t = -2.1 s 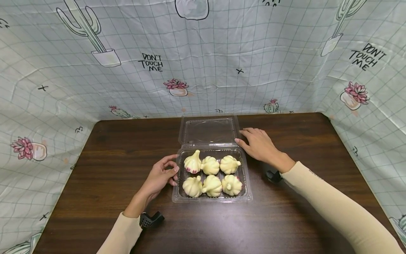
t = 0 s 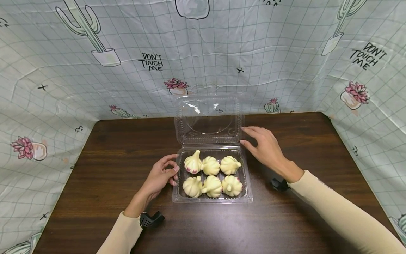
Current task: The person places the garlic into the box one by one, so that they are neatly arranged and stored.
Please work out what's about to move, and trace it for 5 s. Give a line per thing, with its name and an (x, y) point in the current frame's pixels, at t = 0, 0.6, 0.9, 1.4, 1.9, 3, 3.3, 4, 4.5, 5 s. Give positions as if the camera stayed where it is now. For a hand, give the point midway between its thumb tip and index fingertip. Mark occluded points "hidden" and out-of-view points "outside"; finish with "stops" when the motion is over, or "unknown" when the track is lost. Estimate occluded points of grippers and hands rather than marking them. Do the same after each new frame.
clear plastic clamshell box of garlic: (213, 170) (213, 171) (213, 170) (213, 171) (212, 173) (213, 174) (214, 172) (215, 169) (215, 162) (215, 161)
right hand: (242, 134) (244, 138) (246, 142) (248, 150) (251, 150) (249, 155) (248, 153) (258, 150) (255, 172) (250, 180)

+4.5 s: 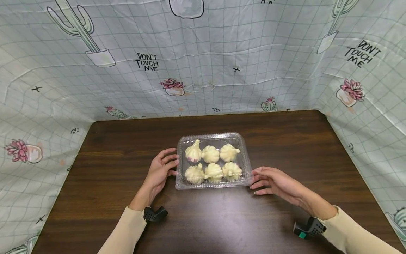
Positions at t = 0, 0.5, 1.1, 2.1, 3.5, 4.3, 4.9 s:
left hand: (179, 155) (179, 155) (179, 155) (184, 184) (187, 179) stops
right hand: (252, 171) (248, 179) (245, 181) (245, 181) (246, 178) stops

